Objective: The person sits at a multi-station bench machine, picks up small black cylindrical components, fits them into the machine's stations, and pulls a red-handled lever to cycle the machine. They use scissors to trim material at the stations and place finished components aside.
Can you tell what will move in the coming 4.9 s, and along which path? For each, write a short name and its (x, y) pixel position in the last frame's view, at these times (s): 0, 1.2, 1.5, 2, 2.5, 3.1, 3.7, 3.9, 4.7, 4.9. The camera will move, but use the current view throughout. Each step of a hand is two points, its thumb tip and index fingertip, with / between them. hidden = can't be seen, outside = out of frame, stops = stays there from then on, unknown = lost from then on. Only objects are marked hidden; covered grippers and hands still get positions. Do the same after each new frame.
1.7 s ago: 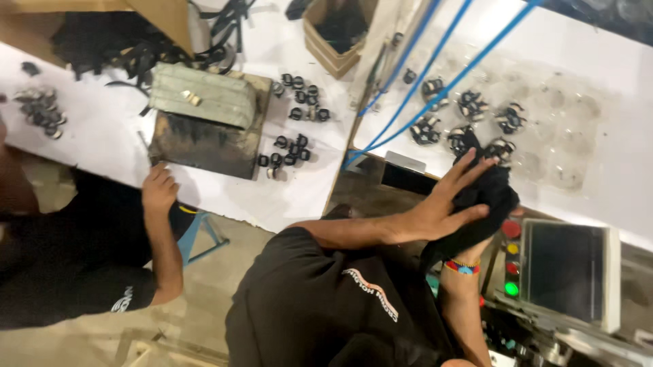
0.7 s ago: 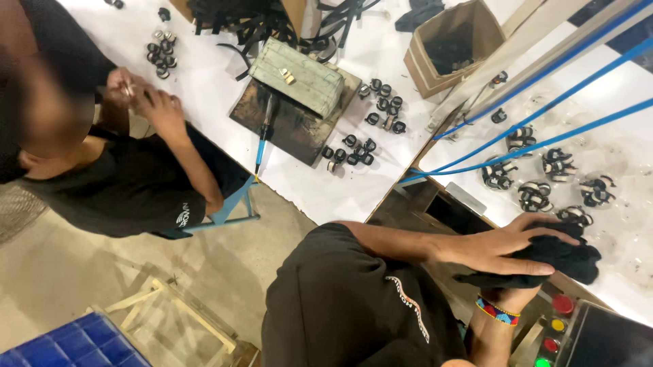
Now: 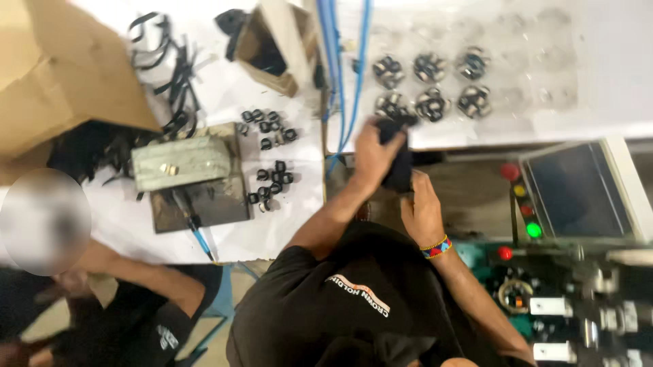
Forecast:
black cloth: (396, 153) (352, 125) stops
roll of white masking tape: (515, 296) (515, 296) (472, 322) outside outside outside outside outside (401, 364) (404, 363)
left hand: (405, 134)/(391, 123) (414, 235)/(416, 227) (439, 329)/(455, 310) outside outside outside outside outside outside outside
right hand: (405, 201)/(408, 177) (502, 317)/(510, 315) (464, 336)/(474, 333) outside outside outside outside outside outside/(410, 363) outside/(415, 363)

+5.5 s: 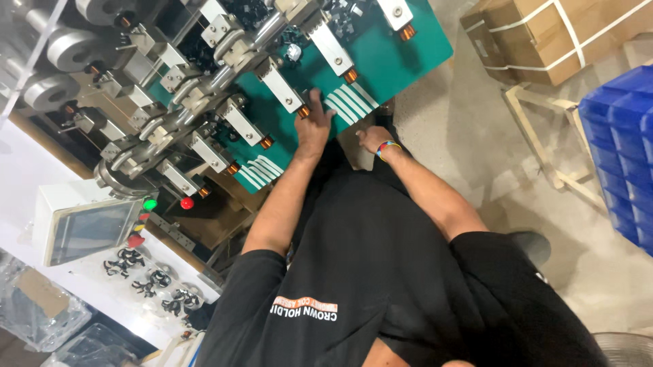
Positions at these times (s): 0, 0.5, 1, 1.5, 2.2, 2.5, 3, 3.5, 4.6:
roll of white masking tape: (366, 138) (363, 145) (348, 153) (343, 147) (336, 152) (341, 161) (332, 173) (338, 156) (327, 170)
left hand: (341, 103)/(323, 85) (335, 103)/(323, 99) (346, 139)/(334, 132) (334, 131)/(315, 114) (330, 140)/(312, 124) (327, 132)/(313, 126) (330, 158)/(317, 148) (307, 127)/(292, 112) (303, 138)/(296, 138)
right hand: (343, 129)/(351, 137) (346, 132)/(348, 145) (338, 156)/(336, 154) (325, 146)/(329, 141) (320, 151)/(325, 150) (331, 150)/(329, 159) (315, 175)/(320, 165) (322, 149)/(332, 154) (315, 159)/(313, 168)

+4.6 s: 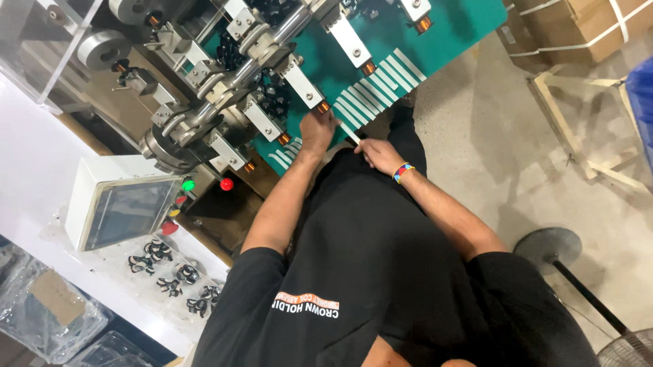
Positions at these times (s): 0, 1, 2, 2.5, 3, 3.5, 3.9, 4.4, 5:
roll of white masking tape: (365, 149) (351, 148) (353, 160) (343, 165) (337, 157) (346, 153) (339, 168) (334, 162) (249, 94)
left hand: (343, 113)/(336, 113) (338, 130)/(319, 107) (329, 128)/(319, 125) (337, 155)/(326, 149) (326, 145)/(308, 130) (313, 119)/(302, 115) (332, 158)/(320, 151) (307, 142)/(289, 130) (312, 193)/(308, 192)
right hand: (353, 136)/(349, 148) (336, 146)/(339, 145) (341, 152)/(337, 161) (327, 170)/(327, 167) (321, 155)/(325, 158) (331, 148)/(337, 158) (323, 176)/(325, 173) (319, 159)/(327, 156) (293, 126)/(277, 106)

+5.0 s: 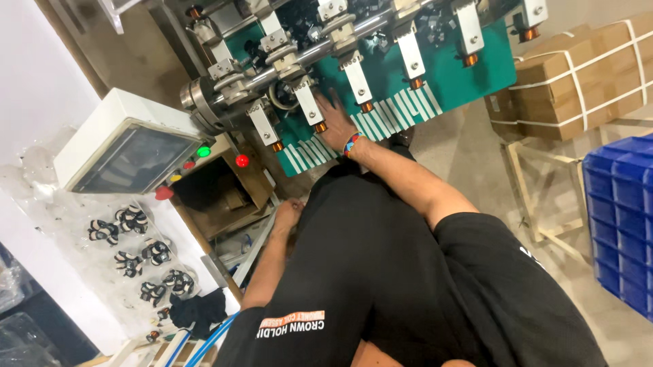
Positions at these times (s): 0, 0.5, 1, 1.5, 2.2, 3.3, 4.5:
left hand: (309, 196)/(304, 195) (331, 184)/(333, 186) (385, 151)/(381, 151) (464, 84)/(461, 91) outside outside outside
right hand: (316, 125)/(307, 102) (449, 29)/(447, 6) (453, 29)/(451, 14) outside outside outside outside

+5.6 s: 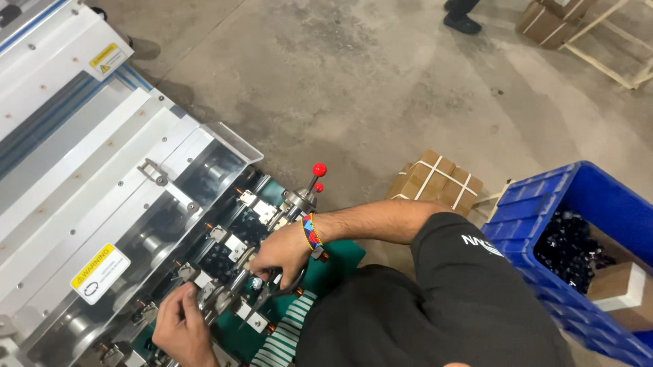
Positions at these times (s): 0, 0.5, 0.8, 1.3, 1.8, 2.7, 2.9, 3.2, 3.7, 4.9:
black-handled scissors: (265, 288) (327, 262) (327, 259) (262, 277) (216, 302) (292, 302) (294, 300) (320, 296) (339, 283) (337, 282)
left hand: (191, 288)/(190, 285) (302, 330)/(302, 325) (309, 322)/(309, 329) (220, 338)/(221, 335) (166, 317)/(165, 321) (176, 314)/(171, 318) (210, 297)/(201, 291) (285, 246)/(258, 218) (290, 246)/(269, 225) (286, 244)/(262, 222)
right hand: (286, 289)/(267, 277) (342, 268)/(326, 254) (347, 258)/(332, 248) (282, 281)/(262, 264) (225, 306)/(216, 286) (301, 307)/(283, 296) (312, 305)/(298, 289) (332, 304)/(320, 287) (352, 285)/(342, 274) (350, 290)/(341, 277)

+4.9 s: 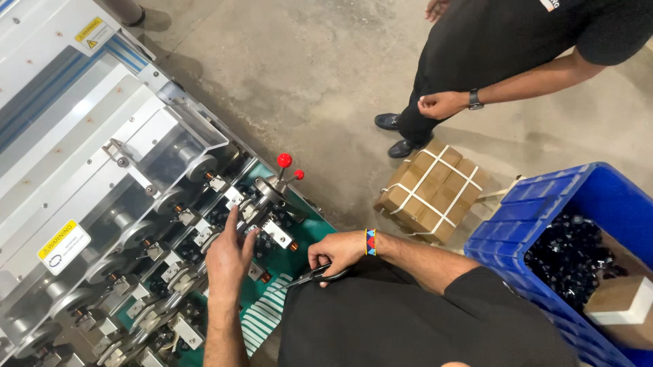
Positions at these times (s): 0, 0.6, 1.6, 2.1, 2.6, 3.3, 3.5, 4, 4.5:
black-handled scissors: (311, 275) (315, 270) (311, 268) (308, 275) (308, 277) (300, 220) (287, 215) (276, 194) (266, 189)
left hand: (257, 231)/(233, 205) (267, 263)/(256, 252) (297, 322)/(301, 358) (295, 326)/(297, 360) (232, 252)/(233, 249) (231, 198)/(225, 190) (232, 191)/(228, 183) (235, 206)/(233, 204) (237, 210)/(234, 209)
right hand: (324, 286)/(318, 269) (327, 274)/(320, 263) (324, 270)/(316, 263) (318, 282)/(312, 270) (318, 284)/(313, 269) (314, 233)/(309, 215) (305, 223)/(298, 205) (292, 205)/(289, 183) (276, 192)/(273, 173)

